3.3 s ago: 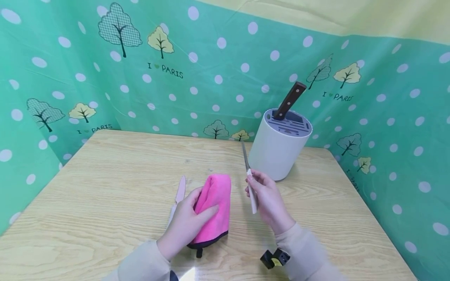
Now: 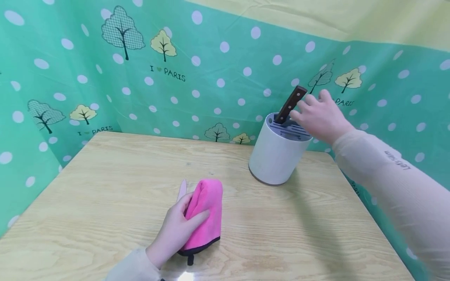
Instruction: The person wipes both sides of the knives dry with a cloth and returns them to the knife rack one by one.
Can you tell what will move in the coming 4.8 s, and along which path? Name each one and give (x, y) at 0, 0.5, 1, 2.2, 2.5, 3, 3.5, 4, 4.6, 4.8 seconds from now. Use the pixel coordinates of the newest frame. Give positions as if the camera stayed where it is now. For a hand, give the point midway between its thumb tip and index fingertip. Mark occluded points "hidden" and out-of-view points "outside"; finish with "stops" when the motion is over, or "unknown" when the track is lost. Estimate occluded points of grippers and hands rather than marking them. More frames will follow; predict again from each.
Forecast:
pink cloth with black trim: (205, 215) (203, 216) (199, 211) (189, 197) (188, 198) (185, 194) (170, 185) (161, 180) stops
white-handled knife: (293, 122) (303, 103) (307, 114) (299, 118) stops
pale pink knife: (182, 192) (182, 192) (182, 192) (182, 192) (182, 192) (182, 192) (182, 192) (185, 221) (186, 218) (189, 217)
left hand: (205, 203) (204, 204) (199, 199) (187, 185) (187, 184) (181, 182) (166, 173) (156, 166) stops
right hand: (307, 118) (292, 118) (286, 128) (250, 144) (235, 165) (211, 191) (191, 207) (171, 223) (173, 226) (176, 224)

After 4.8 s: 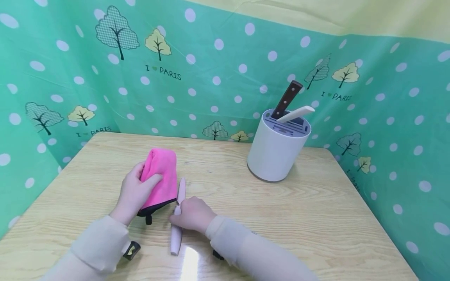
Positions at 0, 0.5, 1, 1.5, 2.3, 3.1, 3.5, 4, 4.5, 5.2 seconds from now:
pink cloth with black trim: (158, 180) (157, 181) (159, 181) (165, 182) (171, 183) (191, 176) (188, 178) (195, 187) (198, 187) (194, 188)
pale pink knife: (178, 214) (190, 212) (200, 206) (214, 195) (216, 196) (220, 200) (222, 201) (232, 202) (235, 202) (229, 202)
left hand: (153, 166) (151, 167) (154, 167) (160, 167) (168, 171) (185, 180) (197, 182) (207, 195) (207, 197) (200, 200)
right hand: (174, 222) (187, 216) (198, 210) (208, 196) (216, 206) (226, 207) stops

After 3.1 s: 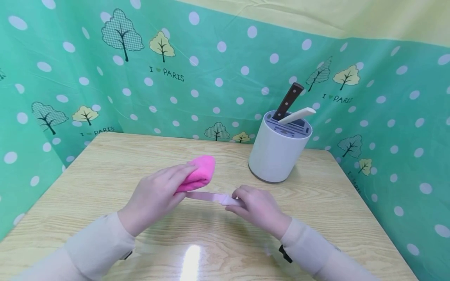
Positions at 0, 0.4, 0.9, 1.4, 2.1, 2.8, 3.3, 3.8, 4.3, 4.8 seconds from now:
pink cloth with black trim: (193, 175) (191, 177) (197, 186) (201, 186) (196, 187) (188, 185) (178, 182) (171, 181) (177, 183) (183, 186)
pale pink knife: (222, 199) (224, 200) (234, 201) (237, 201) (232, 200) (231, 199) (236, 199) (234, 199) (231, 200) (228, 201)
left hand: (188, 179) (199, 181) (209, 194) (209, 196) (203, 199) (195, 194) (184, 190) (177, 187) (184, 190) (193, 193)
right hand: (227, 206) (228, 207) (228, 205) (231, 205) (229, 206) (235, 208) (239, 208) (240, 209) (235, 208) (231, 209)

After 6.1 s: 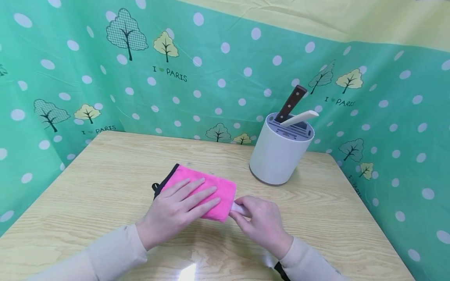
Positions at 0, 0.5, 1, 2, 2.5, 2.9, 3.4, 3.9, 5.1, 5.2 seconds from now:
pink cloth with black trim: (198, 191) (196, 191) (191, 189) (181, 185) (186, 184) (194, 182) (194, 183) (192, 182) (206, 202) (207, 203)
pale pink knife: (234, 207) (233, 205) (232, 204) (239, 202) (241, 200) (242, 199) (242, 196) (244, 195) (229, 198) (228, 198)
left hand: (208, 203) (206, 201) (198, 197) (185, 189) (184, 189) (181, 190) (183, 186) (180, 180) (199, 189) (202, 189)
right hand: (230, 211) (231, 211) (234, 212) (245, 212) (247, 212) (247, 210) (248, 207) (249, 206) (233, 209) (232, 209)

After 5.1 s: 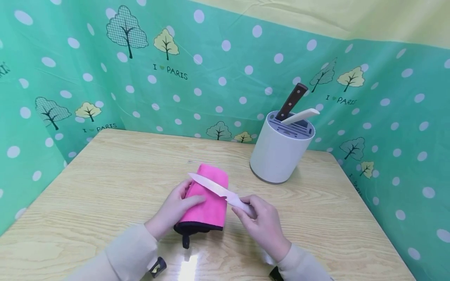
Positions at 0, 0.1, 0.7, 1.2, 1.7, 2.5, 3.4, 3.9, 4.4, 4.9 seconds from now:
pink cloth with black trim: (206, 200) (207, 201) (213, 208) (211, 209) (207, 208) (200, 200) (189, 193) (186, 189) stops
pale pink knife: (229, 196) (228, 196) (223, 195) (222, 197) (223, 198) (229, 199) (237, 201) stops
left hand: (200, 187) (202, 187) (210, 195) (208, 196) (203, 193) (195, 189) (182, 178) stops
right hand: (233, 208) (232, 207) (228, 207) (227, 210) (228, 211) (235, 214) (242, 214) stops

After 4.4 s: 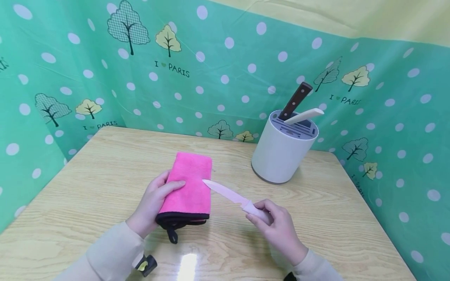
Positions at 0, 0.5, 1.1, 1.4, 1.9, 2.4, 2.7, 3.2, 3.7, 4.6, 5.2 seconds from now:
pink cloth with black trim: (188, 189) (187, 190) (188, 191) (190, 192) (195, 196) (199, 200) (201, 201) (203, 204) (205, 207) (199, 202) (191, 195)
pale pink knife: (243, 201) (242, 202) (242, 202) (239, 202) (233, 201) (228, 201) (225, 200) (221, 201) (219, 203) (224, 201) (233, 201)
left hand: (181, 176) (181, 177) (182, 179) (185, 180) (190, 185) (195, 188) (197, 192) (199, 194) (200, 195) (195, 194) (185, 183)
right hand: (248, 215) (247, 215) (248, 216) (245, 216) (239, 215) (234, 216) (231, 215) (228, 215) (225, 216) (232, 216) (238, 216)

